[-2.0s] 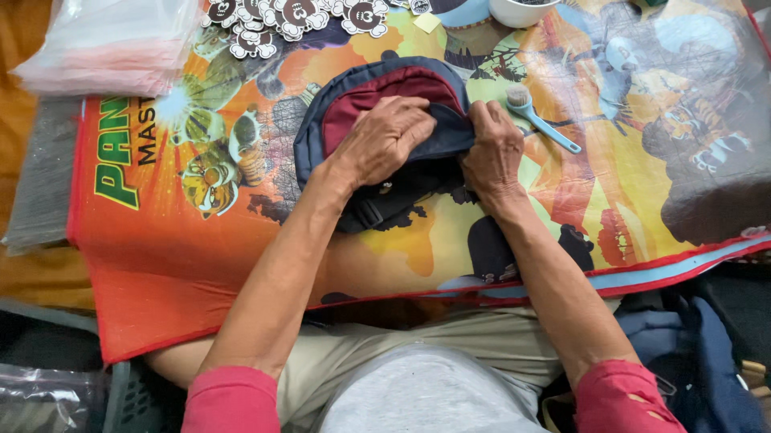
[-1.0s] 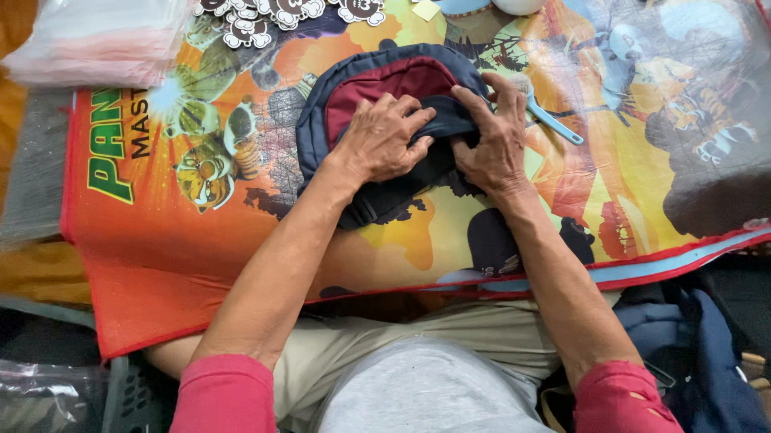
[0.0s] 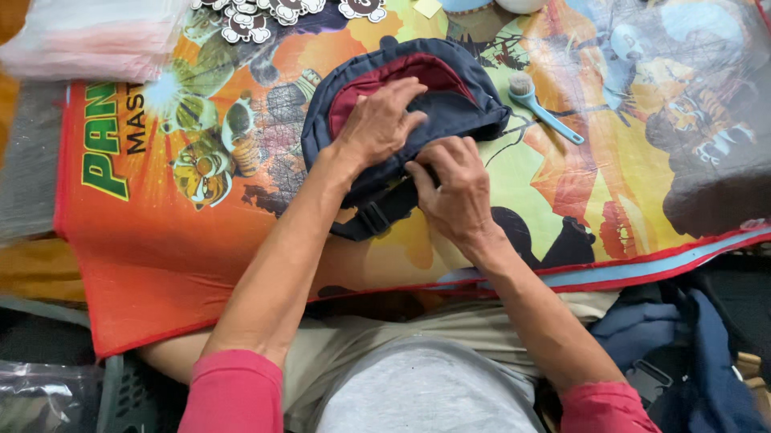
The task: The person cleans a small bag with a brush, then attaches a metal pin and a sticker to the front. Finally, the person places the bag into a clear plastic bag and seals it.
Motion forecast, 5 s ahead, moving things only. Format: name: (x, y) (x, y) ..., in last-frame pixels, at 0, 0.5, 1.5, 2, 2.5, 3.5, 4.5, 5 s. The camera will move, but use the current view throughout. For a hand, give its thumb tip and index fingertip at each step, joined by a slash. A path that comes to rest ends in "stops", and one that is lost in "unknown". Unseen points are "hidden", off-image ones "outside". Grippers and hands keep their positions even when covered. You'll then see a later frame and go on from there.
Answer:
navy and maroon small bag: (400, 118) (400, 114) (388, 117) (388, 121) (385, 121) (376, 132) (374, 128) (388, 132)
left hand: (425, 119)/(427, 86) (387, 180)/(387, 166) (376, 183)/(381, 162) (438, 157)/(439, 135) (428, 154)/(432, 139) (444, 147)/(456, 106) (376, 195)/(368, 180) (405, 151)/(390, 98)
right hand: (411, 159)/(420, 163) (398, 178)/(411, 172) (475, 139)/(498, 134) (464, 154)/(486, 147) (476, 142)/(487, 135) (473, 141)/(460, 102) (411, 146)/(424, 104) (396, 144)/(407, 92)

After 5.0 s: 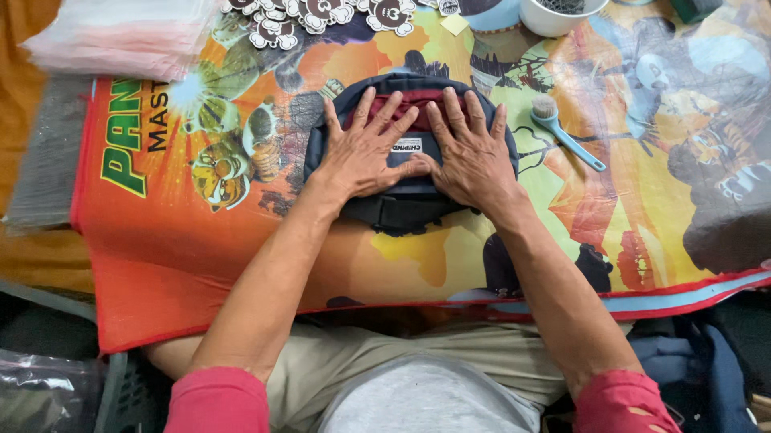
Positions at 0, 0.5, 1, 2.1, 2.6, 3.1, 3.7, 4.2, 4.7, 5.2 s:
small metal safety pin: hidden hidden hidden outside hidden hidden (454, 117) (449, 173) (455, 174) (444, 186)
left hand: (426, 167)/(414, 113) (429, 168)/(415, 103) (431, 165)/(416, 93) (432, 166)/(418, 93) (432, 165)/(418, 92) (429, 155)/(416, 96) (456, 131)/(437, 120) (446, 157)/(423, 158) (455, 164)/(429, 159) (447, 168)/(422, 160)
right hand: (417, 159)/(431, 108) (511, 46)/(508, 46) outside outside outside outside (470, 104)/(473, 109) (456, 177)/(455, 175) (463, 169)/(459, 160) (448, 190)/(453, 185)

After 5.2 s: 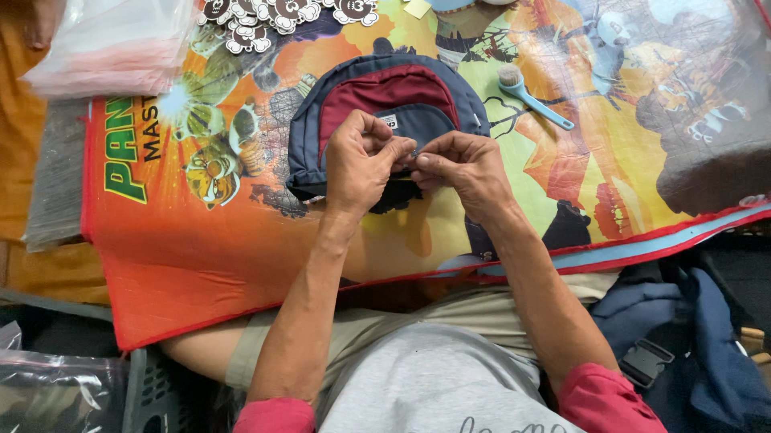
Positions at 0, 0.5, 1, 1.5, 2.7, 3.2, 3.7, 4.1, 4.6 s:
small metal safety pin: (413, 154) (424, 180) (440, 213) (448, 214) (447, 163) (435, 161) (434, 159) (439, 161) (439, 148)
left hand: (412, 136)/(389, 132) (422, 173)/(403, 165) (439, 203)/(419, 201) (445, 206)/(432, 205) (444, 166)/(432, 154) (437, 169)/(432, 158) (428, 167)/(434, 154) (439, 171)/(434, 159) (429, 154)/(434, 143)
right hand: (417, 157)/(422, 153) (420, 193)/(431, 170) (442, 212)/(443, 211) (449, 214)/(448, 217) (459, 160)/(460, 160) (447, 150)/(450, 150) stops

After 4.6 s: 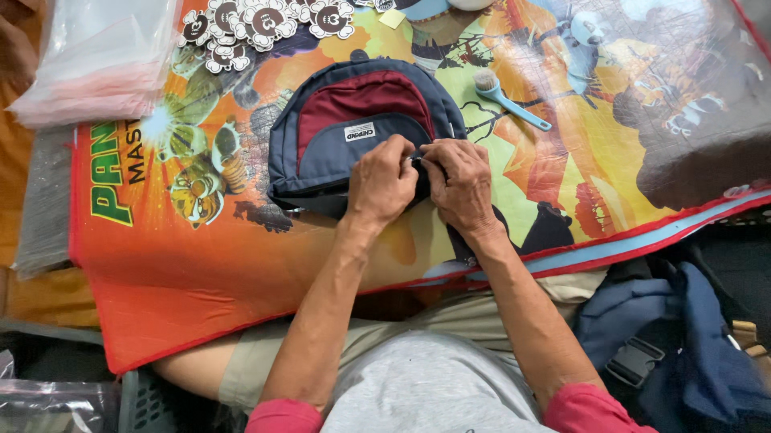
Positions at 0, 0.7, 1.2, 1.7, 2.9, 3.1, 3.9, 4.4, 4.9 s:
small metal safety pin: (417, 158) (408, 168) (408, 168) (409, 168) (407, 170) (407, 170) (410, 174) (413, 169) (412, 166)
right hand: (424, 159)/(425, 161) (420, 166)/(421, 165) (417, 168)/(417, 168) (415, 169)/(415, 169) (415, 169)/(414, 169) (413, 170)/(414, 168) (408, 176)/(413, 177) (419, 167)/(418, 161) (421, 162)/(414, 158)

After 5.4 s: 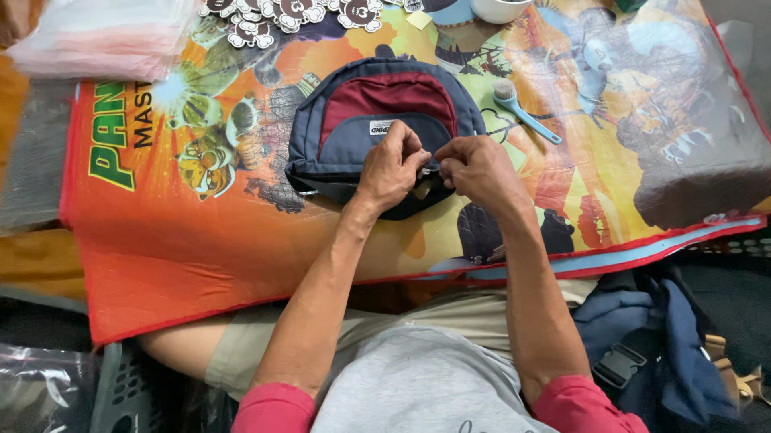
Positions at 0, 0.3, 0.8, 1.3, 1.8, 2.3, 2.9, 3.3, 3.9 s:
right hand: (443, 164)/(435, 158) (440, 162)/(429, 162) (441, 159)/(429, 152) (433, 170)/(428, 155) (440, 161)/(442, 165) (438, 159)/(423, 153) (426, 163)/(426, 154) (435, 170)/(425, 159) (433, 176)/(427, 163)

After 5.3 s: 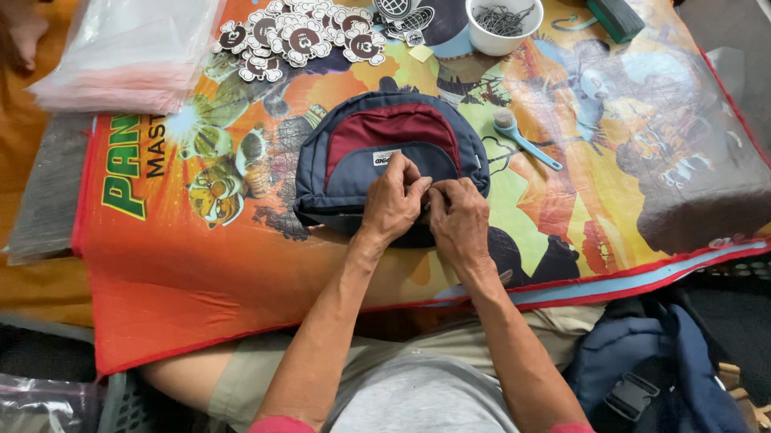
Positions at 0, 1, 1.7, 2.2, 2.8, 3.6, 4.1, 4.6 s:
brown and white bear sticker tag: (363, 46) (363, 46) (311, 20) (359, 106) (403, 170) (414, 184) stops
left hand: (429, 178)/(416, 176) (365, 41)/(335, 42) (318, 25)/(314, 15) (369, 119)/(355, 108) (409, 171)/(410, 163) (416, 187)/(413, 183) (422, 172)/(420, 163) (422, 176)/(428, 158)
right hand: (433, 191)/(432, 191) (423, 183)/(428, 187) (424, 179)/(428, 185) (425, 186)/(429, 186) (427, 175)/(431, 178) (435, 178)/(434, 180) stops

